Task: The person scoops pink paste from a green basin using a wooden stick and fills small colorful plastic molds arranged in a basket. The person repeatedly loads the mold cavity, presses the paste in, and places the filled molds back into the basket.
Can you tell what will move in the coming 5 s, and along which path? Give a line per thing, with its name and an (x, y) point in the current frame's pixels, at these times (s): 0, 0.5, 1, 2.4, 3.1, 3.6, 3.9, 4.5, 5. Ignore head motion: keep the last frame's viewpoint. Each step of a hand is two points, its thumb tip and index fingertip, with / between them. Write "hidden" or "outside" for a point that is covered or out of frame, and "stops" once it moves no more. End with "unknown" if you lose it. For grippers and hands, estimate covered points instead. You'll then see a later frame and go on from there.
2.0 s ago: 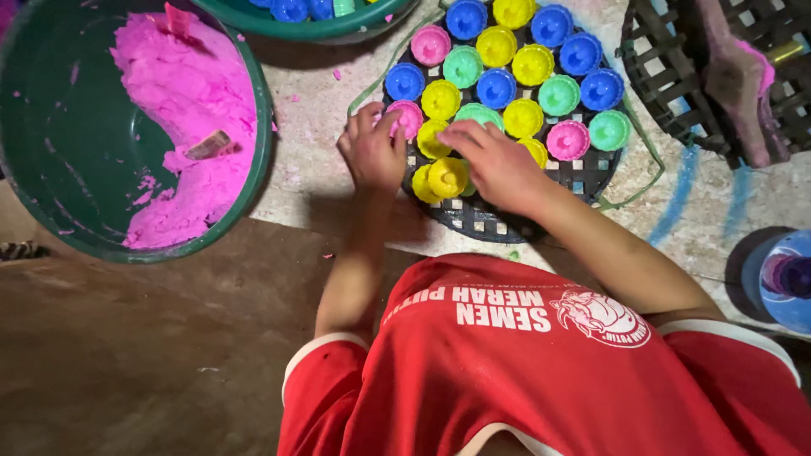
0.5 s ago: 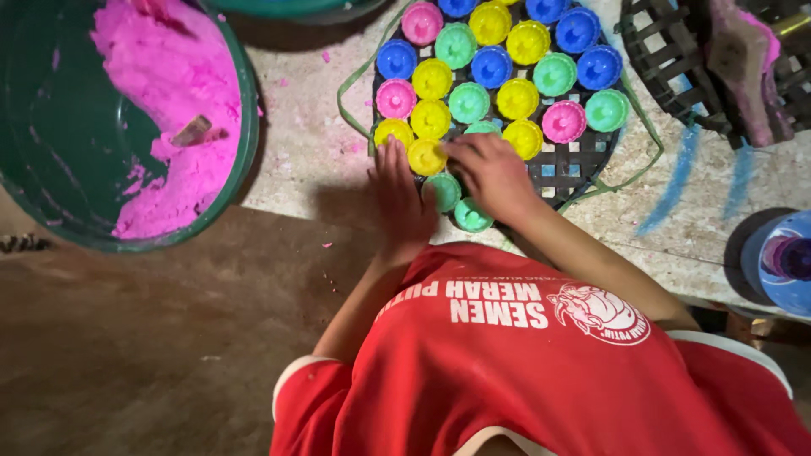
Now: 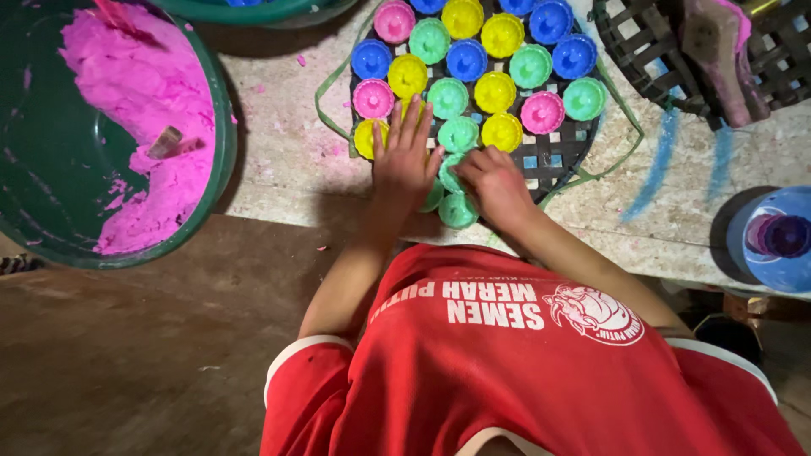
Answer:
green plastic mold: (431, 194) hidden hidden (442, 180) stops
green plastic mold: (459, 210) (459, 210) (506, 192) (510, 160) (510, 160) (510, 160) (510, 160) (510, 160) (544, 131)
green plastic mold: (456, 172) (451, 177) (474, 164) (474, 164) (474, 164) (474, 164) (474, 164) (474, 164) (482, 149)
yellow plastic mold: hidden hidden hidden hidden hidden (454, 128) (516, 175) (535, 174) (531, 164)
pink plastic mold: hidden hidden hidden hidden outside outside (630, 104) (621, 117) (621, 117)
nested blue and green plastic molds: hidden hidden hidden hidden hidden (552, 26) (625, 97) (602, 140) (602, 145)
left hand: (445, 147)/(427, 101) (453, 192)/(427, 146) (464, 181)/(447, 135) (356, 96)/(329, 44) (296, 71)/(296, 44) (456, 156)/(461, 142) (494, 204)/(500, 197) (525, 189)/(529, 162) (532, 144)/(534, 131)
right hand: (463, 187)/(453, 171) (458, 182)/(458, 142) (511, 200)/(511, 188) outside outside (528, 98)/(534, 20) (572, 140)/(588, 97) (585, 168)/(599, 153) (585, 174)/(604, 165)

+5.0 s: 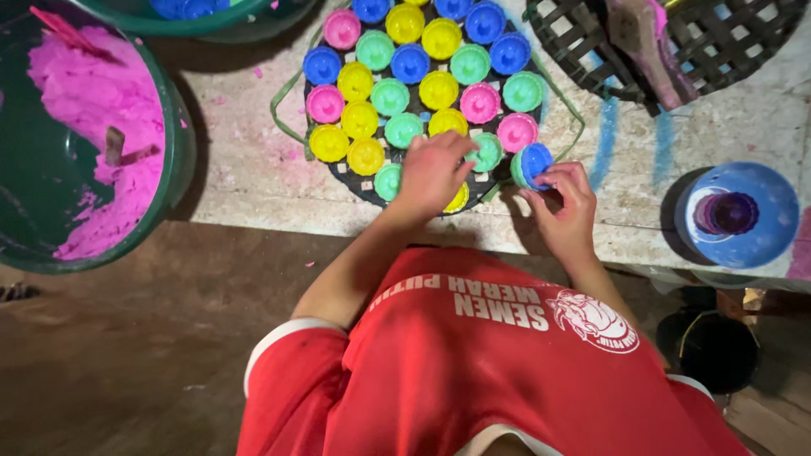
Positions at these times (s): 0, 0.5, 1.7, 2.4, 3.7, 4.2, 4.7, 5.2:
wooden press plunger with white piston: (639, 32) (639, 32) (639, 32) (634, 59) (282, 422) outside outside outside
wooden press holder with brass tube: (664, 23) (664, 23) (664, 23) (663, 50) outside outside outside outside
wooden stick: (114, 146) (114, 146) (114, 146) (114, 146) (114, 146) (114, 146) (92, 229) (16, 252)
green plastic mold: (483, 152) (490, 172) stops
green plastic mold: (428, 170) (431, 155) (431, 189) stops
yellow plastic mold: (455, 196) (455, 196) (444, 195) (472, 204) stops
nested blue and green plastic molds: (532, 166) (478, 175) (432, 229) stops
left hand: (473, 166)/(474, 152) (418, 166)/(418, 152) (412, 169)/(395, 122) (394, 146)/(356, 96) (223, 409)/(229, 400) outside outside outside
right hand: (525, 193)/(542, 184) (482, 205)/(484, 190) (416, 206)/(442, 146) (609, 109)/(685, 54) outside/(200, 452) outside outside outside

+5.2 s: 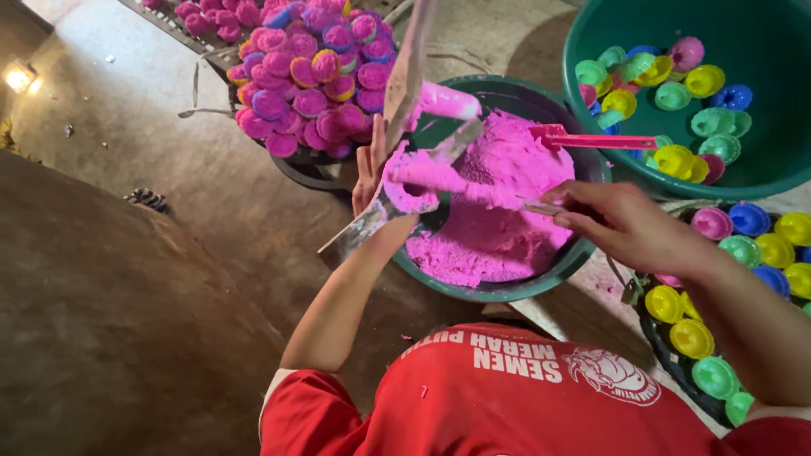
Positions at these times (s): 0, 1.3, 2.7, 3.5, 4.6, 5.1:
wooden press plunger with white piston: (408, 89) (466, 73) (452, 53) (475, 79) (425, 77) (435, 52)
wooden press holder with brass tube: (412, 184) (432, 158) (459, 152) (452, 157) (405, 147) (445, 146)
wooden stick: (513, 203) (466, 143) (550, 183) (527, 201) (547, 180) (499, 178)
left hand: (418, 182)/(407, 145) (454, 175)/(439, 140) (444, 142)/(453, 108) (454, 150)/(451, 107) (430, 151)/(410, 110) (447, 155)/(437, 119)
right hand: (568, 219)/(555, 205) (513, 193)/(496, 205) (575, 203)/(561, 188) (559, 224)/(538, 207) (599, 209)/(566, 177) (520, 209)/(513, 173)

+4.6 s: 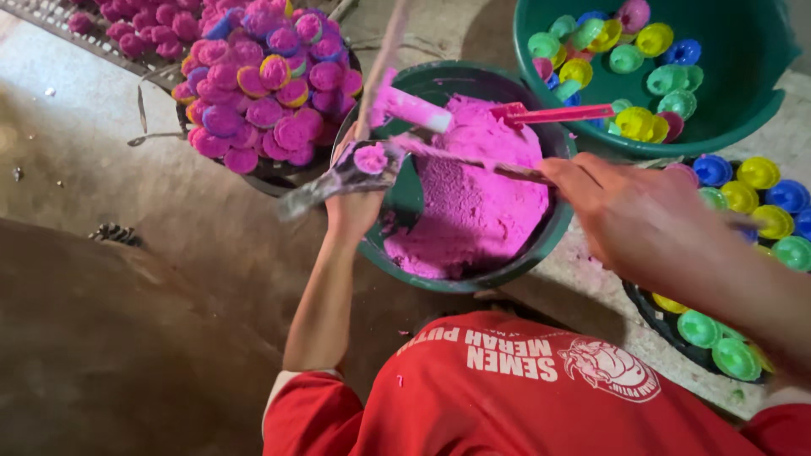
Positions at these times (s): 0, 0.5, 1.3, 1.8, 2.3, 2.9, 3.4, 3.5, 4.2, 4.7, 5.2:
wooden press plunger with white piston: (379, 89) (386, 60) (391, 78) (428, 55) (457, 69) (339, 54) (476, 128) (427, 126) (583, 126) (741, 159) (766, 141)
wooden press holder with brass tube: (369, 162) (410, 154) (342, 175) (380, 167) (427, 162) (343, 140) (408, 203) (389, 193) (486, 210) (616, 226) (675, 218)
wooden stick: (520, 172) (473, 174) (517, 123) (525, 154) (503, 152) (483, 164) (535, 191) (535, 190) (494, 179) (467, 172) (467, 172)
left hand: (397, 160)/(372, 121) (416, 161)/(401, 126) (379, 211)/(390, 180) (427, 200)/(423, 146) (461, 196)/(460, 159) (385, 153)/(360, 125) (425, 204)/(424, 165) (406, 197)/(410, 178) (514, 254)/(522, 232) (643, 270)/(651, 254) (716, 254)/(716, 237)
right hand: (570, 201)/(534, 173) (496, 207)/(484, 171) (558, 155)/(530, 118) (557, 186)/(552, 160) (516, 176)/(515, 151) (512, 188)/(491, 162) (474, 213)/(462, 192) (504, 210)/(487, 184) (661, 218)/(698, 201) outside (770, 375)/(756, 366)

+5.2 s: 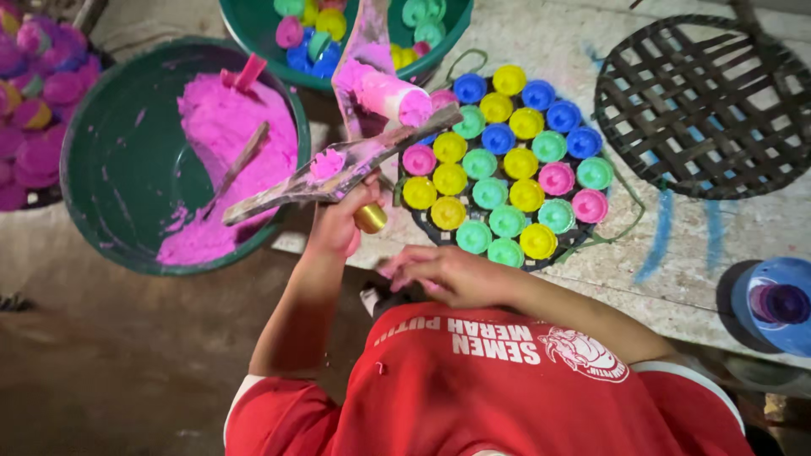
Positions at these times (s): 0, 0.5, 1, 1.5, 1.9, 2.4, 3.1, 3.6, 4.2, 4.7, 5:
wooden press plunger with white piston: (370, 79) (513, 132) (562, 173) (445, 217) (511, 115) (484, 163) (464, 166) (469, 162) (481, 148) (501, 143) (543, 135)
wooden press holder with brass tube: (329, 171) (416, 206) (434, 224) (434, 237) (456, 150) (454, 178) (443, 182) (446, 179) (461, 166) (471, 149) (508, 141)
left hand: (375, 193)/(374, 177) (438, 253)/(450, 234) (459, 255)/(472, 223) (458, 264)/(473, 248) (392, 126)/(456, 57) (378, 89)/(401, 101) (378, 94)/(398, 106) (384, 86)/(402, 98) (400, 78)/(416, 89) (423, 153)/(442, 165) (400, 122)/(433, 125)
right hand: (423, 289)/(405, 287) (437, 261)/(431, 240) (553, 161)/(597, 95) (454, 234)/(466, 202) (569, 176)/(521, 225) (521, 181)/(521, 230) (499, 188)/(498, 222) (501, 182)/(501, 217) (511, 171)/(517, 200) (528, 170)/(519, 186) (567, 169)/(544, 204)

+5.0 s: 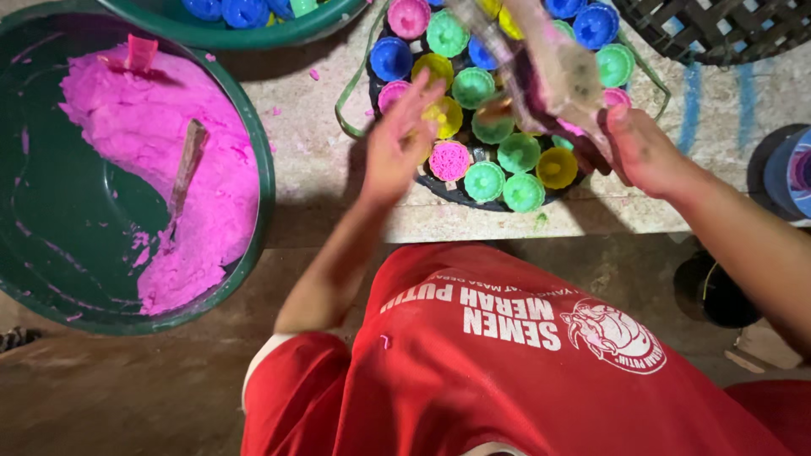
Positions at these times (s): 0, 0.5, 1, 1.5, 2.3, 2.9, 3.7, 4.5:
wooden press plunger with white piston: (566, 70) (507, 89) (498, 92) (503, 86) (516, 73) (571, 44) (612, 424) outside
wooden press holder with brass tube: (522, 86) (489, 114) (481, 115) (484, 108) (496, 94) (547, 62) (548, 423) outside
left hand: (388, 99)/(425, 88) (394, 20)/(422, 43) (392, 22)/(416, 46) (401, 15)/(421, 36) outside/(437, 13) (474, 146)/(469, 81) (542, 390)/(581, 344) outside
right hand: (608, 113)/(575, 152) (555, 100)/(563, 145) (539, 107)/(550, 134) (544, 104)/(551, 124) (563, 86)/(566, 106) (612, 82)/(604, 116) (710, 436)/(659, 324) outside

